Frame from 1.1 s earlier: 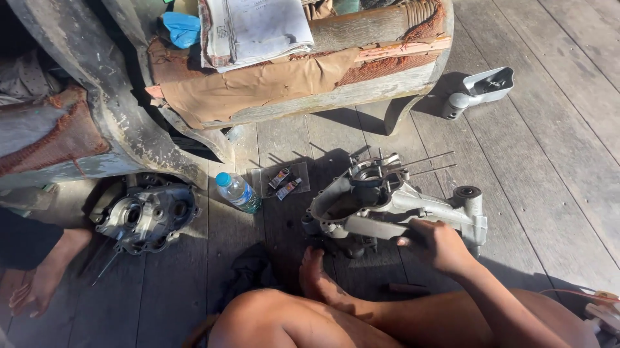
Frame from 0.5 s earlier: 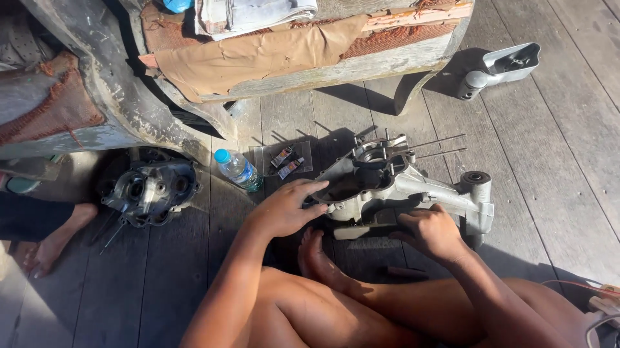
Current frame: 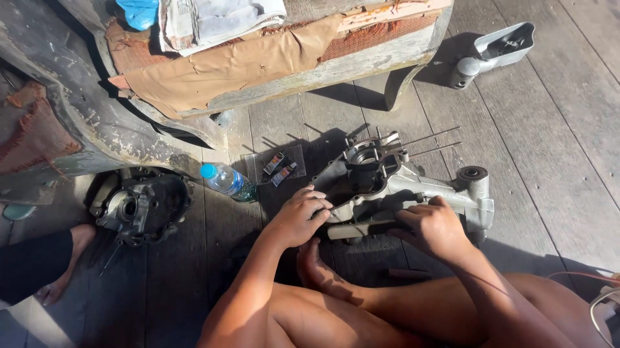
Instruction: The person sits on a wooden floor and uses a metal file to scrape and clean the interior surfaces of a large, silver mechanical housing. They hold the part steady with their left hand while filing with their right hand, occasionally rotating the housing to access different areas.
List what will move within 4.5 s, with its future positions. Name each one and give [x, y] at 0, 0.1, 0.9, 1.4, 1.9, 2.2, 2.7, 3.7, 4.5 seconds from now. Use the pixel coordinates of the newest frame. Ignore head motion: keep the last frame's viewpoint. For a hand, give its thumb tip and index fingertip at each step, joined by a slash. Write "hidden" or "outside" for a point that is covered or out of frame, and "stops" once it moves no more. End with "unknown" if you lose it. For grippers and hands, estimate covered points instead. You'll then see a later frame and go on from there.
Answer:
flat metal file with dark handle: [368, 229] [367, 220] [373, 227] [375, 226] [372, 221] [377, 228] [386, 249] [374, 225] [366, 236]
left hand: [328, 210]/[329, 210] [330, 204]/[327, 212] [332, 197]/[331, 206] [331, 197]/[333, 203] [331, 195]/[335, 197] [332, 208]/[327, 206] [330, 220]/[337, 204] [319, 222]/[330, 211] [332, 219]/[330, 207]
right hand: [394, 228]/[402, 218] [393, 230]/[401, 221] [396, 231]/[403, 218] [398, 232]/[406, 219] [398, 232]/[405, 217] [398, 237]/[407, 223] [411, 248]/[417, 239] [395, 237]/[408, 231] [390, 245]/[402, 238]

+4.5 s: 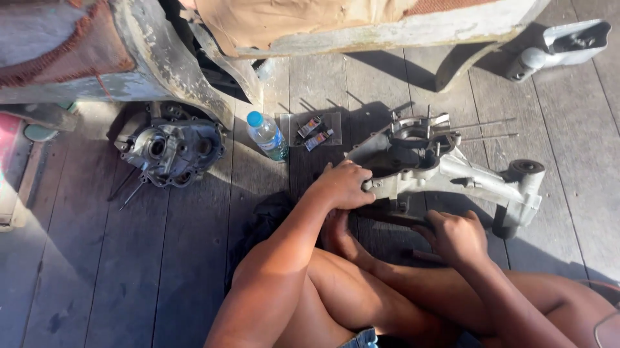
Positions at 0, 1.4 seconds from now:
left hand: [373, 194]/[369, 183] [22, 304]/[37, 260]

